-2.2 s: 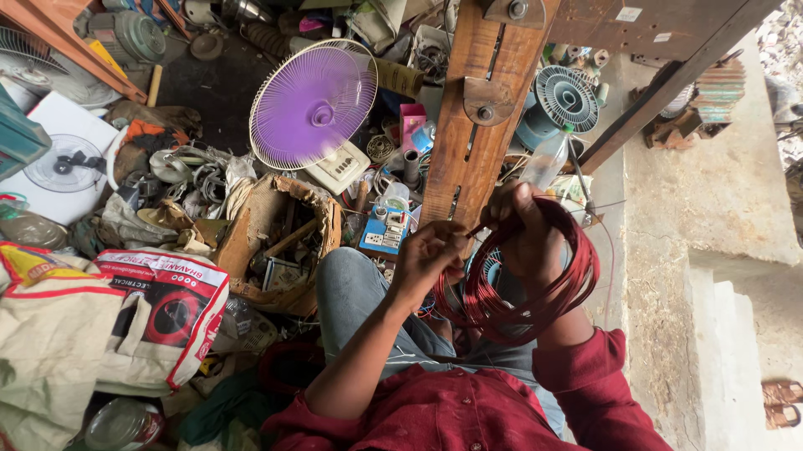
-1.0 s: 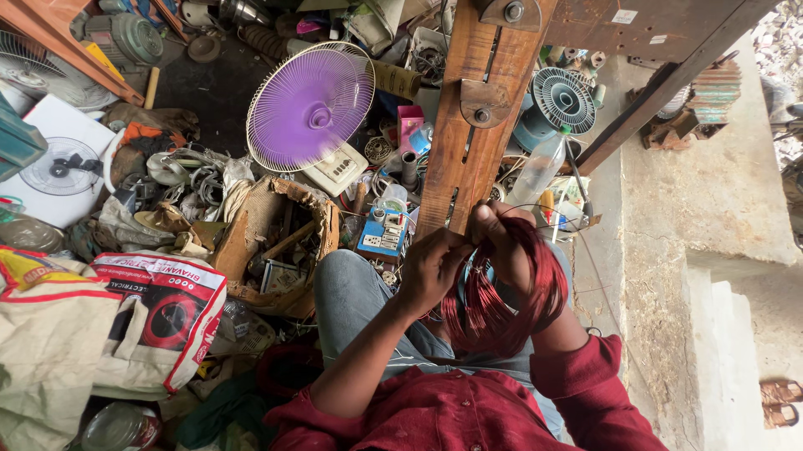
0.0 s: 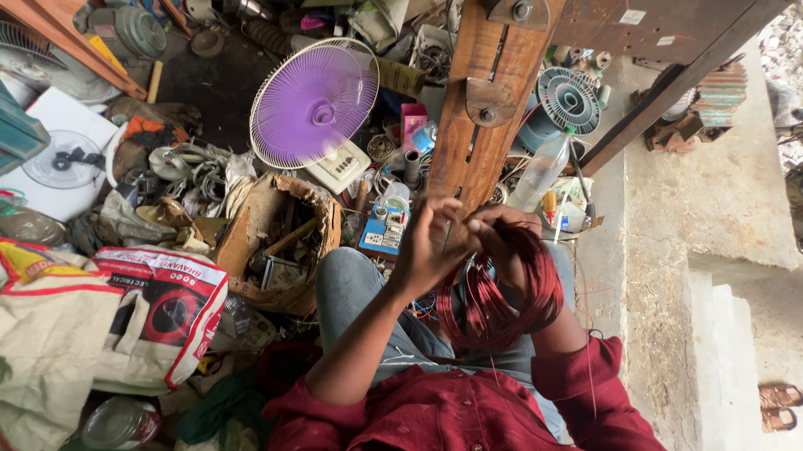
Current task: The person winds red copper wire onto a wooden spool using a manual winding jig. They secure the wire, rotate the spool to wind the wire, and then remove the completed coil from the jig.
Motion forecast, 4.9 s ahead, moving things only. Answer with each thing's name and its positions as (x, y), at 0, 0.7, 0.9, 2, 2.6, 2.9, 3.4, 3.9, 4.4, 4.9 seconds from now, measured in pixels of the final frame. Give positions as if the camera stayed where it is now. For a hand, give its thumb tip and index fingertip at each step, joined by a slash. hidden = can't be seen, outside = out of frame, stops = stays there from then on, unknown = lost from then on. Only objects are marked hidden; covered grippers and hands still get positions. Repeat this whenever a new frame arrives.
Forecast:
red copper wire coil: (502, 288) (528, 277) (526, 279) (483, 297) (481, 297) (516, 260) (519, 262) (519, 264) (513, 273) (506, 283)
left hand: (478, 242)/(461, 216) (458, 262)/(461, 264) (438, 252)/(455, 272) (484, 201)/(490, 186) (510, 232)/(493, 158) (481, 290)/(469, 236) (454, 261)/(465, 255) (450, 273)/(461, 275) (462, 256)/(463, 250) (474, 237)/(471, 246)
right hand: (474, 225)/(472, 226) (517, 203)/(508, 206) (513, 208)/(504, 209) (457, 238)/(448, 237) (469, 224)/(464, 234) (514, 188)/(504, 210) (513, 188)/(500, 213) (518, 184)/(509, 212) (502, 192)/(496, 215) (485, 209)/(497, 213)

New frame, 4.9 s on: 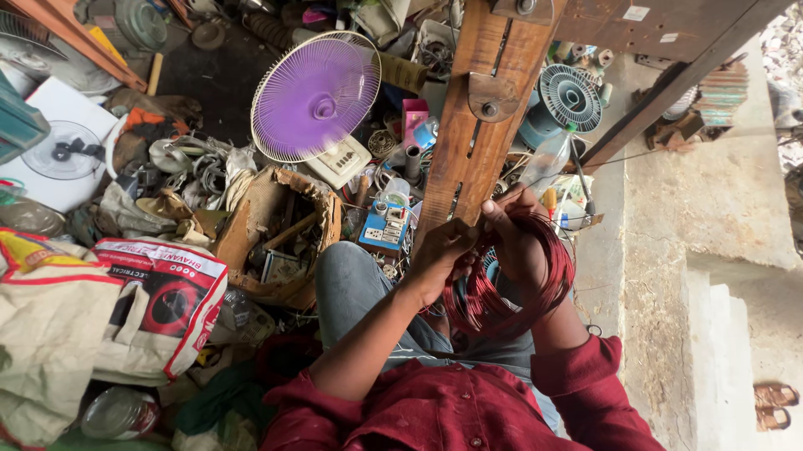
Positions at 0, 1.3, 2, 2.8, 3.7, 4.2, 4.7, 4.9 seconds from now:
red copper wire coil: (508, 278) (517, 265) (510, 264) (500, 259) (471, 255) (461, 260) (460, 265) (452, 269)
left hand: (477, 232)/(474, 241) (477, 280)/(474, 245) (467, 277)/(462, 276) (468, 315)/(450, 317) (487, 255)/(473, 246) (464, 233)/(454, 252) (463, 248)/(455, 256) (460, 246)/(456, 251)
right hand: (489, 204)/(501, 208) (527, 184)/(519, 197) (538, 179)/(526, 206) (532, 195)/(477, 188) (475, 231)/(491, 220) (477, 236)/(485, 206) (462, 253)/(465, 238) (452, 254)/(459, 224)

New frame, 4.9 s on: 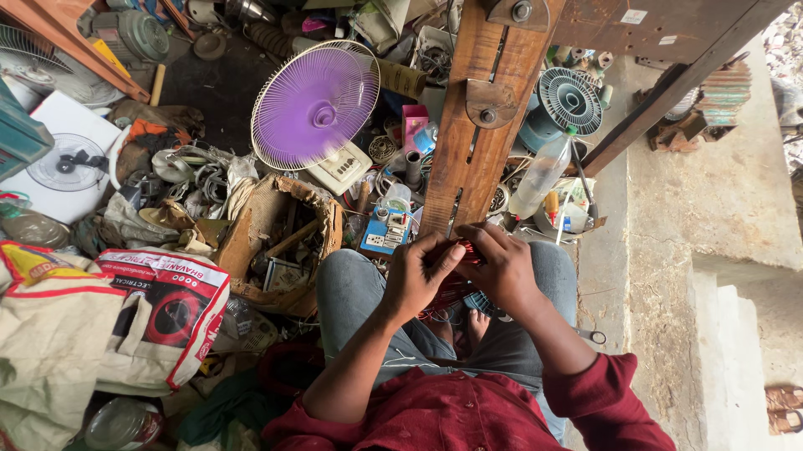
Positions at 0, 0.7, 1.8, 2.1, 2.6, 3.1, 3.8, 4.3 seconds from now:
red copper wire coil: (454, 276) (454, 266) (458, 272) (460, 277) (481, 275) (529, 278) (577, 258) (586, 268)
left hand: (462, 252)/(458, 257) (471, 271)/(462, 251) (463, 253)/(461, 236) (468, 256)/(469, 244) (494, 265)/(492, 251) (547, 265)/(543, 248) (568, 227)/(566, 215) (584, 245)/(577, 222)
right hand: (454, 260)/(460, 229) (475, 231)/(471, 251) (459, 272)/(469, 235) (474, 249)/(471, 239) (505, 273)/(518, 245) (538, 270)/(552, 249) outside outside

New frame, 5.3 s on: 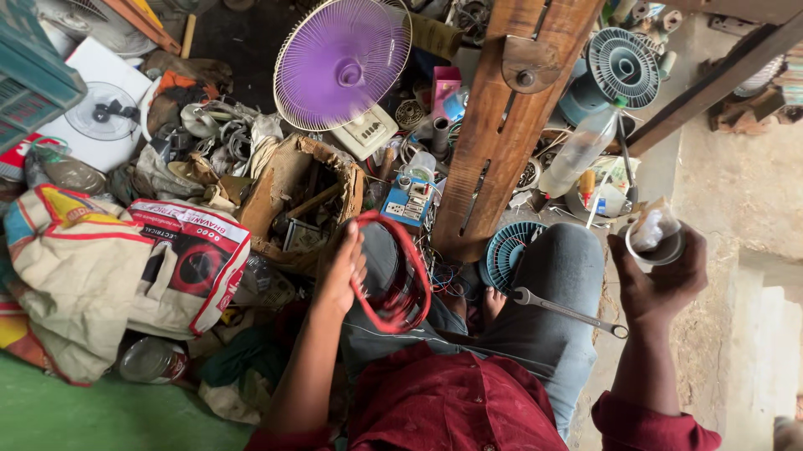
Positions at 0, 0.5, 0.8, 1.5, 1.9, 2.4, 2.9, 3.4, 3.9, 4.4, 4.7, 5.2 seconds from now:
red copper wire coil: (389, 273) (364, 285) (371, 283) (381, 290) (371, 272) (378, 271) (390, 281) (341, 255) (270, 305) (282, 337) (298, 337) (313, 337)
small steel cup: (655, 241) (614, 233) (604, 239) (584, 242) (573, 236) (557, 242) (557, 241) (543, 238) (515, 236) (508, 225) (517, 224) (599, 224)
left hand: (352, 227)/(358, 245) (335, 253)/(331, 262) (339, 246)/(342, 250) (341, 244)/(355, 253) (324, 248)/(344, 242) (347, 230)/(349, 227) (358, 233)/(355, 268) (279, 236)/(284, 235) (240, 273)/(226, 260) (316, 357)/(306, 339) (327, 366)/(317, 360) (328, 274)/(316, 267)
right hand: (612, 242)/(662, 230) (571, 236)/(618, 220) (568, 244)/(613, 221) (552, 250)/(588, 223) (545, 246)/(579, 219) (526, 253)/(561, 220) (529, 252)/(560, 219) (523, 253)/(546, 222) (490, 252)/(517, 225) (485, 240)/(511, 209) (491, 240)/(520, 207) (574, 231)/(616, 213)

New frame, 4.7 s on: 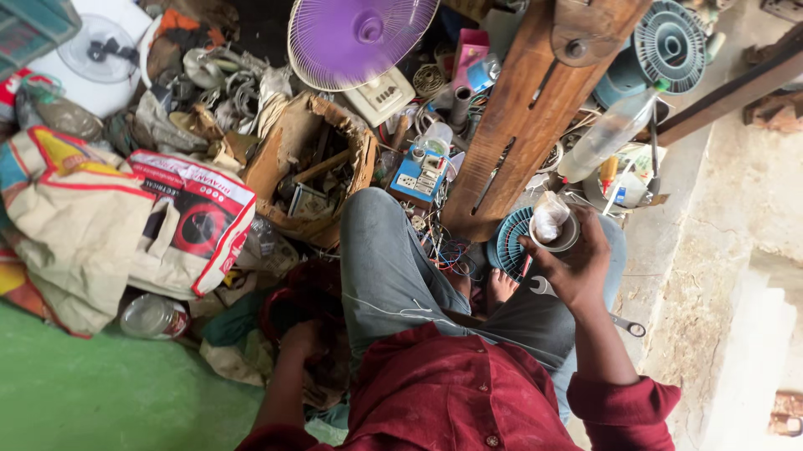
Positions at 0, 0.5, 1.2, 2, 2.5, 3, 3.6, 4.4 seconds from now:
small steel cup: (555, 227) (639, 232) (698, 289) hidden hidden hidden hidden hidden
steel combination wrench: (555, 292) (555, 292) (555, 292) (555, 292) (555, 292) (555, 292) (573, 307) (695, 51)
left hand: (332, 347)/(322, 339) (338, 256)/(326, 247) (411, 225)/(407, 215) (611, 326)/(624, 299) (525, 269)/(525, 251) (381, 216)/(374, 203) (457, 231)/(454, 213) (657, 41)/outside
right hand: (523, 241)/(560, 208) (609, 236)/(659, 221) (682, 270)/(722, 267) (603, 347)/(628, 355) (605, 345)/(639, 364) (726, 342)/(779, 385) (574, 319)/(601, 305) (725, 19)/(712, 21)

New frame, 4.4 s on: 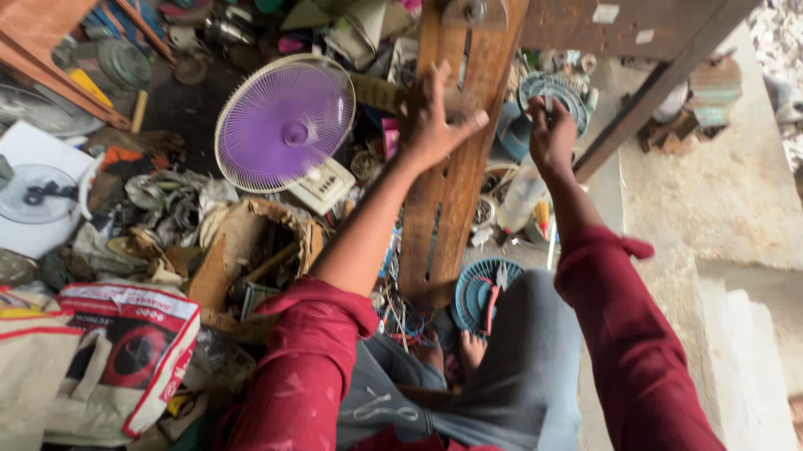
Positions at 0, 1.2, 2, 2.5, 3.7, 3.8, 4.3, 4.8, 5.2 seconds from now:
steel combination wrench: (548, 110) (439, 281) (386, 192) (390, 238) (415, 190) (417, 200) (439, 245) (485, 192) (523, 149)
wooden winding jig: (454, 132) (383, 209) (333, 244) (335, 244) (355, 239) (354, 241) (375, 237) (433, 211) (420, 158)
left hand: (488, 112)/(442, 55) (356, 285)/(335, 243) (250, 292)/(296, 261) (261, 284)/(307, 241) (235, 301)/(275, 210) (230, 305)/(257, 205) (258, 296)/(325, 209) (403, 247)/(386, 226) (421, 163)/(369, 155)
right hand: (533, 87)/(527, 90) (396, 303)/(439, 287) (326, 261)/(348, 209) (330, 278)/(364, 284) (368, 248)/(392, 189) (357, 258)/(371, 203) (414, 271)/(431, 295) (446, 193)/(433, 188) (468, 187)/(459, 172)

